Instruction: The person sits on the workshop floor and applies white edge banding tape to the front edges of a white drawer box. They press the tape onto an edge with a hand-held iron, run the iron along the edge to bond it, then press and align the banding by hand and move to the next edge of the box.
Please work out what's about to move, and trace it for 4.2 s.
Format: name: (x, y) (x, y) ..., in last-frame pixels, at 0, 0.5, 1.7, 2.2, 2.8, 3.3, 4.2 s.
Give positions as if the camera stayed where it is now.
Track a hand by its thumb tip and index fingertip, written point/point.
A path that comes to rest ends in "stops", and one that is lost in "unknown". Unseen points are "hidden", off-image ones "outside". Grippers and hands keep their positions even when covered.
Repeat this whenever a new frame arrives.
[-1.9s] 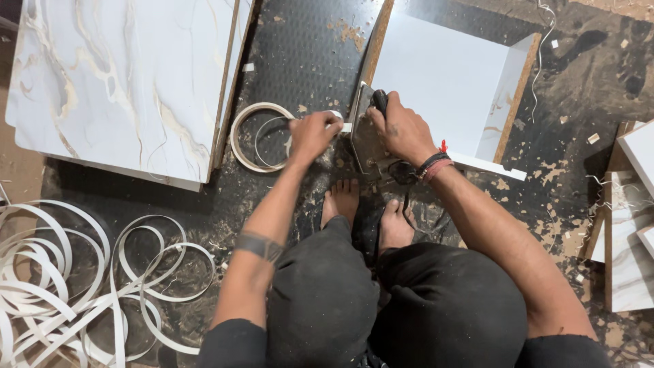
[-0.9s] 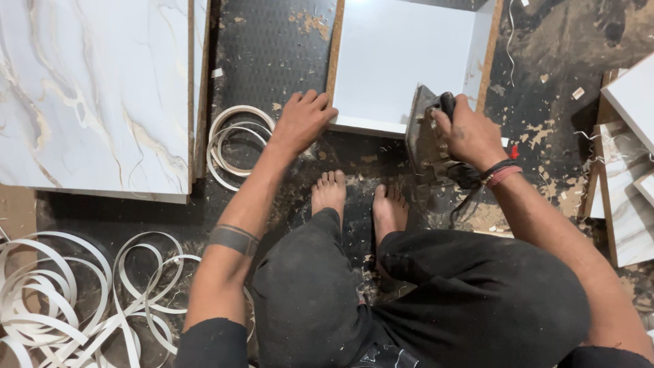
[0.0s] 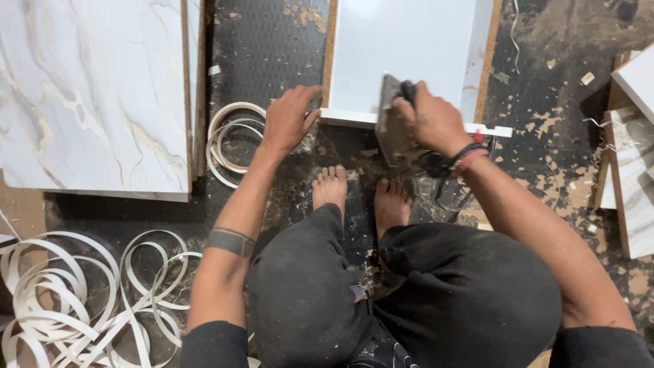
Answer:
white drawer box: (409, 53) (389, 45) (452, 15) (442, 24) (376, 8) (355, 9) (355, 17)
black-handled clothes iron: (399, 125) (319, 111) (550, 226) (572, 262) (529, 258) stops
left hand: (318, 113)/(318, 90) (263, 124)/(259, 111) (364, 99)/(361, 93) (358, 99)/(356, 95) (276, 74)/(274, 63) (255, 71)/(252, 62) (265, 111)/(272, 60)
right hand: (398, 99)/(413, 102) (291, 86)/(316, 81) (608, 193)/(616, 199) (631, 246)/(630, 255) (452, 50)/(479, 5) (272, 66)/(282, 15) (337, 102)/(345, 54)

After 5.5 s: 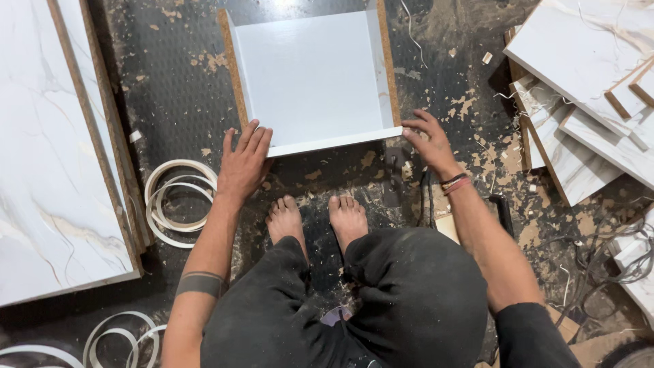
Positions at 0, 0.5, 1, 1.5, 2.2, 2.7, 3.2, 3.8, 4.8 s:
white drawer box: (312, 80) (305, 79) (306, 80) (306, 75) (298, 76) (306, 76) (316, 88) (298, 87) (329, 80)
loose coil of white edge banding: (184, 211) (184, 211) (184, 211) (184, 211) (184, 211) (184, 211) (184, 211) (184, 211) (184, 225)
left hand: (269, 160)/(268, 129) (267, 161)/(265, 134) (264, 165)/(262, 135) (262, 163)/(261, 134) (258, 160)/(256, 132) (248, 158)/(222, 132) (277, 144)/(254, 129) (253, 144)/(230, 126) (222, 191)/(199, 191)
right hand: (405, 134)/(405, 126) (405, 129)/(410, 127) (408, 130)/(410, 131) (405, 128)/(402, 128) (399, 116)/(385, 108) (383, 108)/(390, 107) (316, 183)/(324, 181) (335, 167)/(332, 159) (365, 171)/(361, 158)

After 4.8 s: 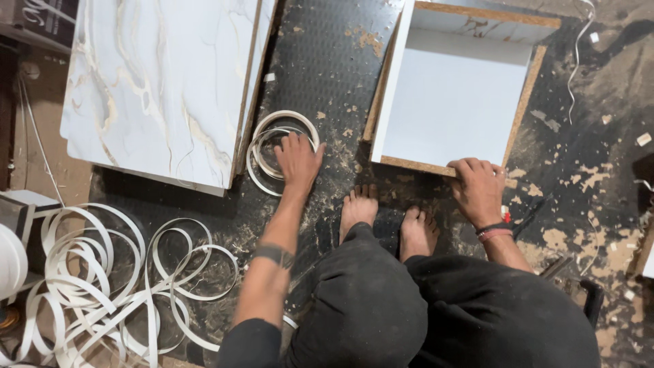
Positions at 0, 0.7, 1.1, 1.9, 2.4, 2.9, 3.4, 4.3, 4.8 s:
white drawer box: (458, 92) (483, 107) (483, 107) (483, 107) (483, 107) (483, 107) (468, 106) (472, 94) (472, 94)
loose coil of white edge banding: (280, 159) (368, 120) (391, 177) (380, 175) (389, 121) (392, 181) (350, 169) (352, 162) (344, 154)
left hand: (319, 147)/(302, 139) (399, 176)/(400, 165) (386, 194)/(387, 184) (354, 174)/(344, 161) (381, 179)/(391, 179) (354, 194)/(374, 192) (403, 182)/(401, 167) (420, 196)/(420, 191) (384, 155)/(391, 143)
right hand: (449, 181)/(451, 168) (432, 198)/(441, 152) (448, 215)/(453, 203) (464, 207)/(460, 200) (458, 183)/(473, 149) (461, 211)/(460, 197) (442, 192)/(448, 175) (455, 203)/(454, 196) (524, 171)/(537, 164)

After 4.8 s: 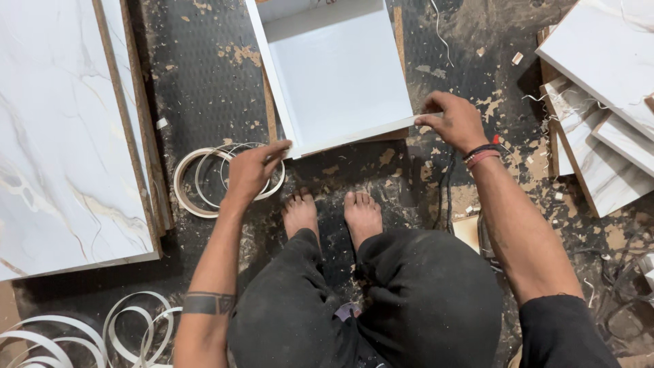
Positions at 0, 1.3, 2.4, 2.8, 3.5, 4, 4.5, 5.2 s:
white drawer box: (335, 70) (341, 65) (333, 68) (338, 69) (335, 75) (334, 77) (334, 82) (333, 86)
black-handled clothes iron: (486, 237) (486, 237) (491, 163) (447, 111) (357, 132) (427, 121) (338, 149) (408, 138)
loose coil of white edge banding: (250, 169) (265, 167) (255, 175) (252, 177) (242, 179) (240, 182) (233, 183) (229, 186)
left hand: (285, 156)/(287, 142) (375, 133)/(377, 131) (372, 136)/(371, 136) (371, 136)/(371, 136) (336, 150)/(335, 148) (338, 153)/(334, 151) (306, 162)/(304, 156) (303, 166)/(297, 163)
right hand: (415, 121)/(424, 110) (492, 151)/(505, 142) (508, 135)/(509, 152) (450, 78)/(468, 86) (355, 104)/(375, 104) (443, 81)/(460, 83) (343, 118)/(361, 119) (428, 94)/(441, 91)

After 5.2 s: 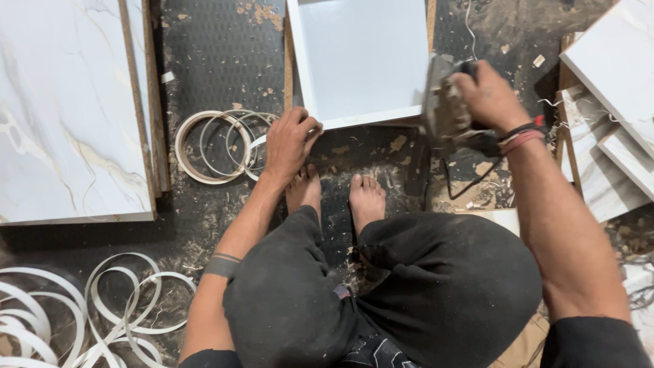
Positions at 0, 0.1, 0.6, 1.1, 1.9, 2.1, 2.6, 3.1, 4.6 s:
white drawer box: (360, 53) (362, 52) (367, 45) (371, 48) (371, 48) (371, 48) (371, 48) (371, 48) (381, 45)
black-handled clothes iron: (448, 107) (463, 105) (379, 116) (331, 121) (331, 124) (334, 123) (339, 123) (343, 122) (438, 103)
loose coil of white edge banding: (243, 143) (243, 142) (243, 140) (250, 140) (246, 142) (249, 142) (257, 140) (261, 144) (250, 131)
left hand: (321, 132)/(315, 128) (321, 133)/(315, 128) (321, 130)/(316, 124) (303, 123)/(298, 122) (308, 121)/(304, 122) (318, 121)/(311, 119) (309, 126)/(307, 123) (318, 176)/(315, 171) (333, 127)/(332, 120)
right hand: (457, 73)/(469, 74) (475, 74)/(490, 75) (373, 94)/(387, 95) (323, 98)/(344, 99) (325, 99)/(346, 99) (328, 99)/(348, 100) (332, 98)/(352, 97) (335, 97)/(354, 97) (435, 80)/(448, 80)

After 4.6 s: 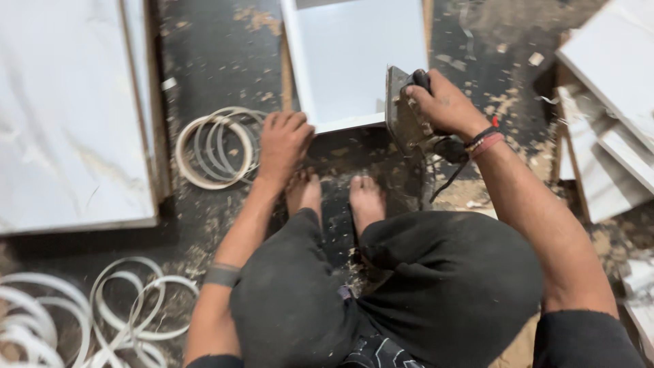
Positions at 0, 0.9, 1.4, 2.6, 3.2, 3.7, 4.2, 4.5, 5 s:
black-handled clothes iron: (411, 112) (508, 220) (522, 201) stops
left hand: (312, 137)/(311, 130) (323, 135)/(321, 128) (317, 135)/(315, 122) (358, 131)/(349, 78) (318, 134)/(316, 90) (322, 130)/(316, 92) (322, 135)/(317, 89) (331, 118)/(342, 80) (313, 117)/(318, 87)
right hand: (409, 89)/(423, 89) (521, 204)/(520, 207) (450, 96)/(456, 81) (396, 83)/(400, 66) (338, 78)/(355, 93) (441, 55)/(437, 64) (407, 75)/(416, 59) (362, 97)/(367, 74) (388, 91)/(396, 65)

